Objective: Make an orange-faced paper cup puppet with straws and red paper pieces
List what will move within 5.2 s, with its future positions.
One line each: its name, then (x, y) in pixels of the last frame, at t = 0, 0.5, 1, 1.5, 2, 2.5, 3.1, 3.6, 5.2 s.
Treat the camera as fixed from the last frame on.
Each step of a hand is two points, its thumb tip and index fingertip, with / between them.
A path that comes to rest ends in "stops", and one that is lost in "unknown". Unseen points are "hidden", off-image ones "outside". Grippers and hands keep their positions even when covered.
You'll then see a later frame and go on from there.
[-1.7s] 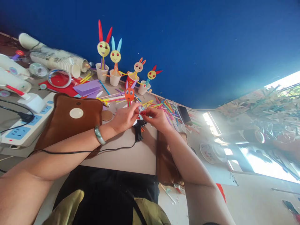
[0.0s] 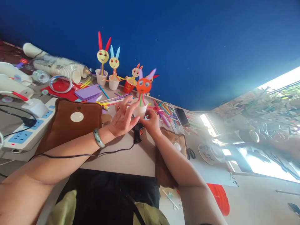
orange-faced paper cup puppet: (142, 104) (145, 102) (139, 106) (140, 109) (138, 105) (141, 110) (134, 102) (127, 100) hidden
left hand: (138, 116)/(138, 102) (143, 115)/(142, 107) (141, 114)/(140, 108) (141, 119)/(141, 107) (141, 113)/(139, 106) (144, 118)/(143, 107) (137, 112)/(133, 102) (130, 108)/(125, 100) unknown
right hand: (138, 116)/(141, 110) (139, 117)/(142, 110) (135, 119)/(140, 115) (136, 123)/(142, 118) (146, 113)/(141, 111) (148, 112)/(144, 115) (146, 113)/(143, 113) (147, 115)/(147, 119) (131, 115)/(130, 115)

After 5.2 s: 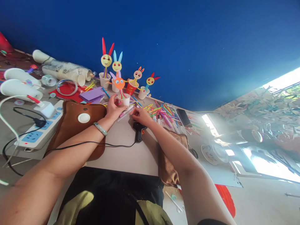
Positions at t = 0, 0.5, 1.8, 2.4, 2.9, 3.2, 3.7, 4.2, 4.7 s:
black hot glue gun: (138, 130) (138, 130) (138, 130) (138, 130) (138, 130) (138, 130) (138, 130) (148, 125) (150, 120)
small red paper piece: hidden hidden (137, 117) (137, 117) (140, 117) (139, 117) (135, 112) (134, 110) (135, 109)
right hand: (134, 116)/(133, 116) (136, 117)/(137, 118) (143, 121)/(142, 121) (144, 119)/(143, 121) (143, 121)/(140, 122) (143, 122)/(140, 123) (134, 135)/(141, 128) (145, 135)/(151, 125) (143, 125)/(143, 130)

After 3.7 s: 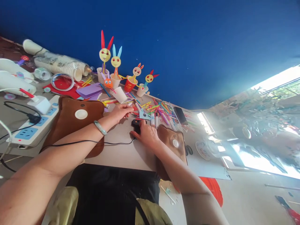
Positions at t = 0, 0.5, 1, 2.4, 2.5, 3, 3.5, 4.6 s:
black hot glue gun: (136, 127) (147, 122) (149, 117) (146, 118) stops
right hand: (133, 132)/(139, 125) (144, 132)/(150, 122) (142, 122)/(142, 127) (140, 124)/(139, 126) stops

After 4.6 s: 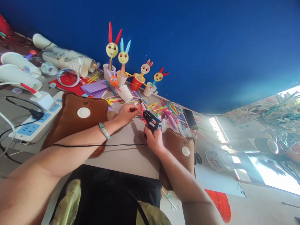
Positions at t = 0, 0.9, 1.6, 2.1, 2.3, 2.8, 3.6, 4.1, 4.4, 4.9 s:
orange-faced paper cup puppet: (123, 91) (123, 91) (123, 91) (123, 91) (123, 91) (123, 91) (123, 91) (120, 89) (119, 90) (133, 91)
black hot glue gun: (152, 121) (152, 121) (152, 121) (153, 122) (145, 124) (131, 136) stops
small red paper piece: (141, 112) (140, 112) (140, 111) (140, 109) (137, 100) (130, 97) (132, 96) (136, 99) (140, 106) (144, 121)
left hand: (141, 110)/(140, 113) (142, 109)/(139, 113) (141, 110)/(139, 114) (140, 109)/(138, 113) (135, 101)/(134, 105) (131, 96)/(129, 98) (131, 96)/(131, 98) (136, 99)/(135, 101) (141, 108)/(138, 111) (146, 125)/(143, 126)
right hand: (145, 127)/(144, 129) (145, 127)/(144, 130) (145, 127)/(144, 130) (146, 127)/(144, 129) (142, 130)/(141, 126) (132, 144)/(137, 133) (129, 91)/(123, 87) (128, 86)/(124, 84) (124, 88)/(118, 87) (138, 92)/(139, 94)

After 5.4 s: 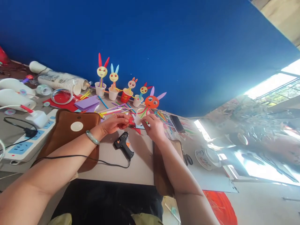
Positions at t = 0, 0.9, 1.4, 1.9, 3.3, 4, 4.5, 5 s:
orange-faced paper cup puppet: (142, 114) (141, 118) (137, 118) (133, 116) (133, 123) (132, 125) stops
black hot glue gun: (123, 144) (123, 144) (123, 144) (123, 149) stops
small red paper piece: (131, 119) (132, 117) (128, 113) (128, 112) (131, 115) (132, 117) (134, 119) (132, 119)
left hand: (130, 121)/(127, 122) (133, 117)/(132, 119) (128, 113)/(127, 114) (126, 112)/(126, 112) (131, 115)/(131, 117) (133, 115)/(131, 118) (134, 117)/(132, 120) (133, 120)/(132, 118)
right hand: (143, 120)/(142, 121) (139, 124)/(141, 127) (130, 136)/(133, 136) (128, 162)/(127, 157) (135, 119)/(134, 120) (135, 118)/(134, 119) (137, 118)/(134, 119) (140, 116)/(138, 117)

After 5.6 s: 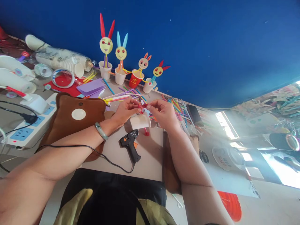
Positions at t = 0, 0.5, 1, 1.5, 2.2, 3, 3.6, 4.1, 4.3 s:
orange-faced paper cup puppet: (142, 121) (142, 119) (143, 117) (143, 112) (140, 111) (142, 110) (142, 109) (142, 114) (142, 114)
small red paper piece: (142, 108) (141, 102) (141, 102) (141, 103) (137, 106) (137, 109) (136, 108) (138, 105) (137, 104)
left hand: (144, 110)/(138, 104) (141, 108)/(138, 106) (141, 105)/(135, 104) (136, 102)/(131, 100) (136, 100)/(133, 100) (138, 103)/(135, 101) (139, 104)/(136, 103) (139, 105)/(138, 104) (140, 105)/(138, 105)
right hand: (147, 106)/(148, 108) (145, 101)/(146, 103) (145, 101)/(146, 104) (145, 103)/(147, 105) (141, 109)/(144, 109) (141, 112)/(141, 114) (143, 113)/(141, 115) (141, 105)/(141, 106) (141, 103)/(140, 105)

